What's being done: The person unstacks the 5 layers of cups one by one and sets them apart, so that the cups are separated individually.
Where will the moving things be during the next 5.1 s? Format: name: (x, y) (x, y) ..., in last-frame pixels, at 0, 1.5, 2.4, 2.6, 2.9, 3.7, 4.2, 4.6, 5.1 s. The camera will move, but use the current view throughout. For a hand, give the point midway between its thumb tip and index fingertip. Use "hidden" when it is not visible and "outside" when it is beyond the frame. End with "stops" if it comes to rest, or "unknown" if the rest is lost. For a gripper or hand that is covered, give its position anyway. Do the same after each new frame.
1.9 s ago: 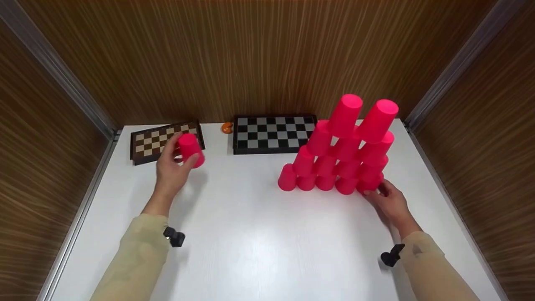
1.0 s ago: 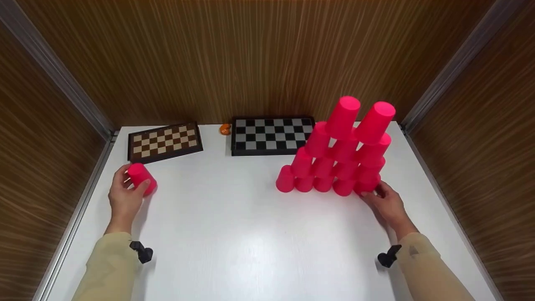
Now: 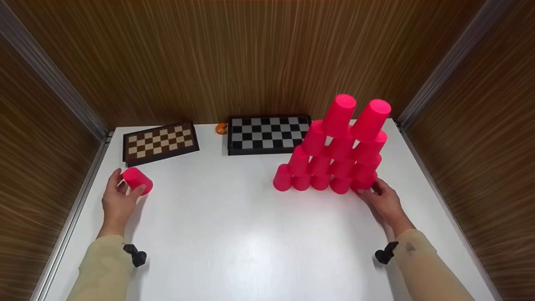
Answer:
pink plastic cup: (339, 115) (339, 115) (338, 114) (339, 114) (335, 113) (268, 118) (225, 138) (180, 159) (141, 185)
left hand: (137, 175) (300, 99) (353, 106) (352, 106) (348, 105) (278, 108) (233, 128) (184, 148) (141, 174)

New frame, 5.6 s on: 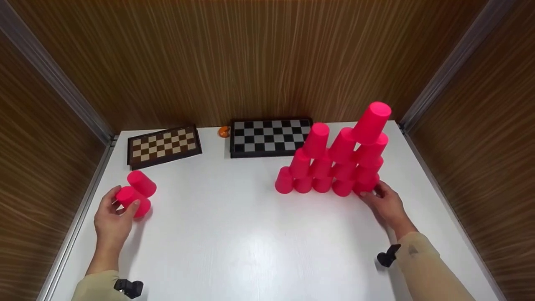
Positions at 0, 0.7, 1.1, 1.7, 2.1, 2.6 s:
left hand: (134, 191) (134, 196) (132, 194) (129, 191) (122, 177) (192, 130)

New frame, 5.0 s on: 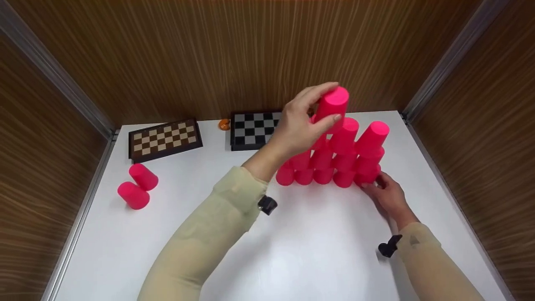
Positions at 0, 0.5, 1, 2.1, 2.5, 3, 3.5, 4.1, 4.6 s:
pink plastic cup: (332, 109) (263, 129) (196, 158) (127, 215) (125, 217) stops
left hand: (341, 99) (268, 119) (198, 148) (126, 205) (123, 207) (122, 209) (121, 208) (127, 188) (207, 141)

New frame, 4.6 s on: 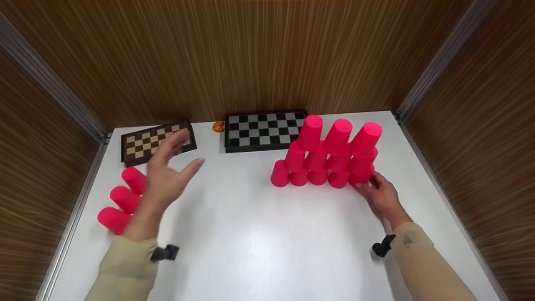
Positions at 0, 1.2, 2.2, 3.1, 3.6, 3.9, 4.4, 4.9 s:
pink plastic cup: (310, 133) (311, 132) (270, 132) (184, 158) (165, 176) (162, 178) stops
left hand: (200, 143) (322, 123) (280, 122) (188, 148) (167, 166) (164, 168) stops

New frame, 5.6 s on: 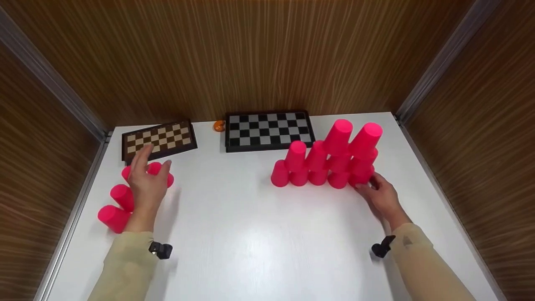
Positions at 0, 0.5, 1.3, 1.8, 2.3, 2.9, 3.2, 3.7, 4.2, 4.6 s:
pink plastic cup: (338, 137) (338, 137) (338, 137) (339, 137) (327, 134) (272, 135) (242, 142) (196, 163) (163, 186) (155, 194)
left hand: (167, 150) (239, 113) (350, 123) (350, 127) (338, 124) (279, 126) (248, 133) (199, 154) (163, 175) (156, 183)

